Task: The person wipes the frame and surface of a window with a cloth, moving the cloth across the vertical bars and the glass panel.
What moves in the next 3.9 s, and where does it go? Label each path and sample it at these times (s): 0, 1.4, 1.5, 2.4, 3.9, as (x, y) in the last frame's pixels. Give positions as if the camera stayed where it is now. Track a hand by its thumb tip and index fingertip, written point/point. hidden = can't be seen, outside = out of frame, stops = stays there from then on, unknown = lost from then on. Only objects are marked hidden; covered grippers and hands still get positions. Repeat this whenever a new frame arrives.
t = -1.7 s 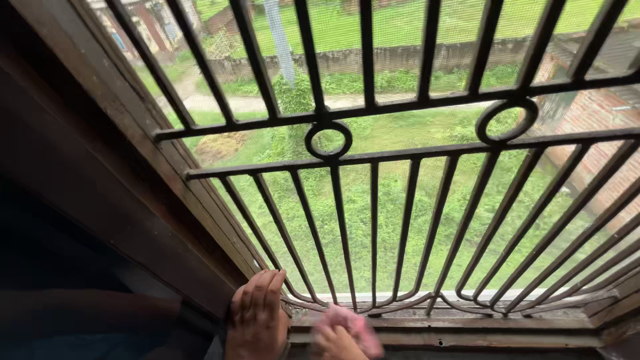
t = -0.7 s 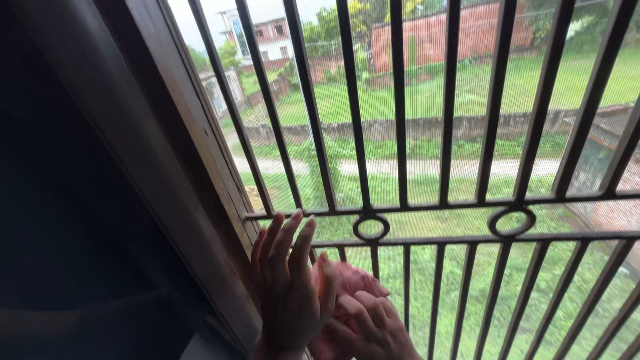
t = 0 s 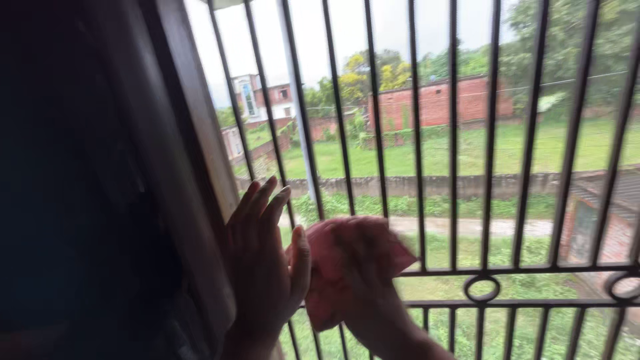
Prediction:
pink cloth: (345, 262) (627, 183) (631, 187) outside outside
left hand: (298, 230)/(283, 193) (597, 204)/(549, 153) (596, 201)/(544, 158) outside outside
right hand: (331, 286)/(312, 264) (586, 222)/(623, 190) (592, 226)/outside outside unknown

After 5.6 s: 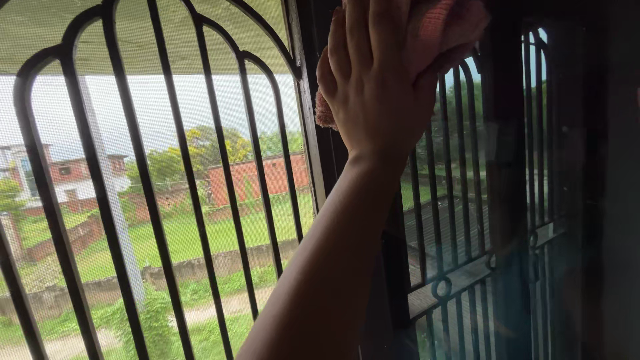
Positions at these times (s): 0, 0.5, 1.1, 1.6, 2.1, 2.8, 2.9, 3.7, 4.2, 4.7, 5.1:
pink cloth: (420, 45) (390, 68) (379, 104) (327, 74) (309, 99) (349, 126) (332, 98) (331, 83) (282, 96) (269, 50) (289, 176)
dark-framed glass window shutter: (495, 190) (477, 196) (453, 205) (434, 188) (390, 193) (402, 179) (404, 177) (411, 184) (395, 179) stops
left hand: (427, 50)/outside (397, 91)/(366, 19) (377, 140)/(371, 83) (344, 103)/(299, 42) (341, 139)/(295, 77) (301, 177)/(276, 124) (285, 155)/(261, 109) (296, 164)/(258, 129) (307, 169)/(244, 153) (295, 165)/(242, 149) (198, 185)/(215, 176)

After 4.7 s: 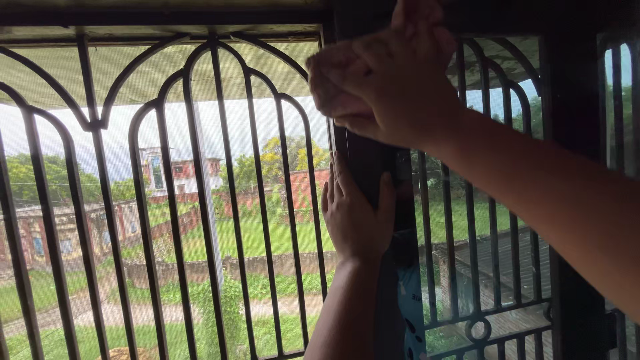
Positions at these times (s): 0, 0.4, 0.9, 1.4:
pink cloth: (370, 65) (373, 186) (351, 247) (368, 133)
dark-framed glass window shutter: (485, 200) (484, 203) (473, 203) (465, 201)
left hand: (380, 176)/(332, 156) (289, 184)/(304, 177) (302, 146)/(303, 150) (322, 129)/(293, 102)
right hand: (345, 130)/(341, 80) (347, 238)/(334, 209) (332, 229)/(325, 195) (315, 184)/(314, 147)

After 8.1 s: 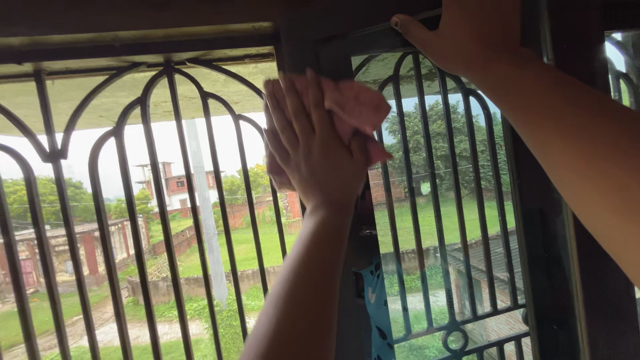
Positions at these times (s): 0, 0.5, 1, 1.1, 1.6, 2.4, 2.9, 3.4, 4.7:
pink cloth: (340, 120) (345, 141) (335, 144) (338, 147) (324, 171) (350, 117) (457, 73) (351, 87) (498, 95)
dark-framed glass window shutter: (445, 200) (443, 200) (431, 195) (432, 192) (428, 201) (425, 204) (420, 200) (411, 202) (422, 218)
left hand: (354, 127)/(307, 72) (370, 145)/(306, 105) (361, 166)/(305, 121) (338, 179)/(292, 143) (307, 198)/(284, 199) (346, 194)/(290, 193) (342, 199)/(287, 180) (338, 199)/(292, 180) (329, 224)/(328, 176)

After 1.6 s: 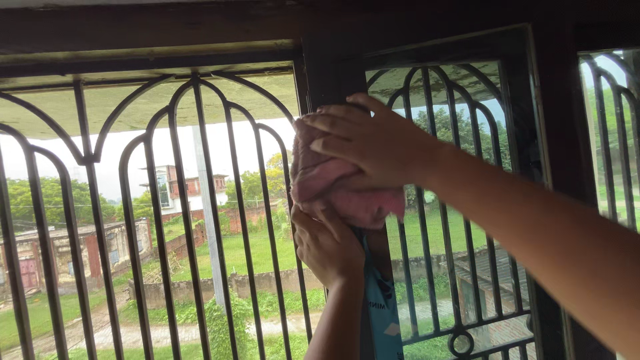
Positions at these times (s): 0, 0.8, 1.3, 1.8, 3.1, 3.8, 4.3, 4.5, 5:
pink cloth: (340, 175) (366, 123) (470, 82) (368, 95) (510, 104) (519, 96) (522, 207) (524, 158) (518, 190)
dark-framed glass window shutter: (445, 205) (443, 208) (439, 204) (431, 206) (440, 221) (437, 216) (429, 214) stops
left hand: (322, 202)/(298, 203) (361, 198)/(304, 197) (357, 203)/(303, 184) (352, 203)/(307, 184) (344, 227)/(344, 180) (351, 227)/(359, 184) (341, 231)/(354, 183) stops
right hand: (340, 192)/(312, 142) (332, 144)/(345, 86) (445, 73)/(468, 28) (350, 88)/(340, 66) (485, 102)/(508, 56) (496, 91)/(527, 41) (504, 191)/(532, 161) (503, 139)/(533, 115) (496, 178)/(522, 148)

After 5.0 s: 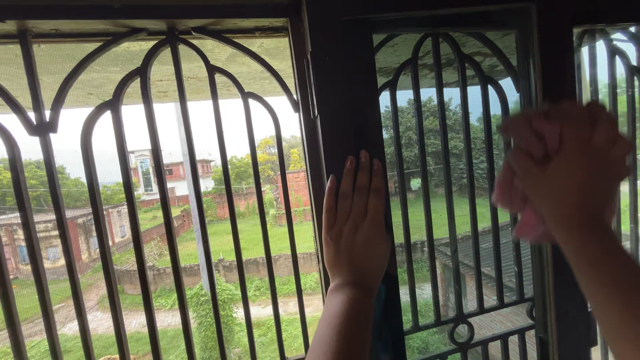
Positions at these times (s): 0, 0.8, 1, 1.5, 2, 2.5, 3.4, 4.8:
pink cloth: (545, 170) (468, 88) (444, 160) (435, 131) (415, 149) (450, 187) (514, 74) (456, 137)
left hand: (362, 208)/(373, 163) (367, 211)/(377, 159) (393, 206)/(367, 162) (390, 208)/(374, 165) (414, 211)/(368, 162) (425, 220)/(369, 162) (413, 215)/(365, 164) (411, 213)/(368, 158)
right hand: (521, 157)/(553, 124) (424, 78)/(443, 32) (396, 181)/(395, 124) (383, 162)/(359, 134) (372, 156)/(375, 100) (404, 232)/(369, 193) (481, 74)/(507, 13) (404, 146)/(421, 97)

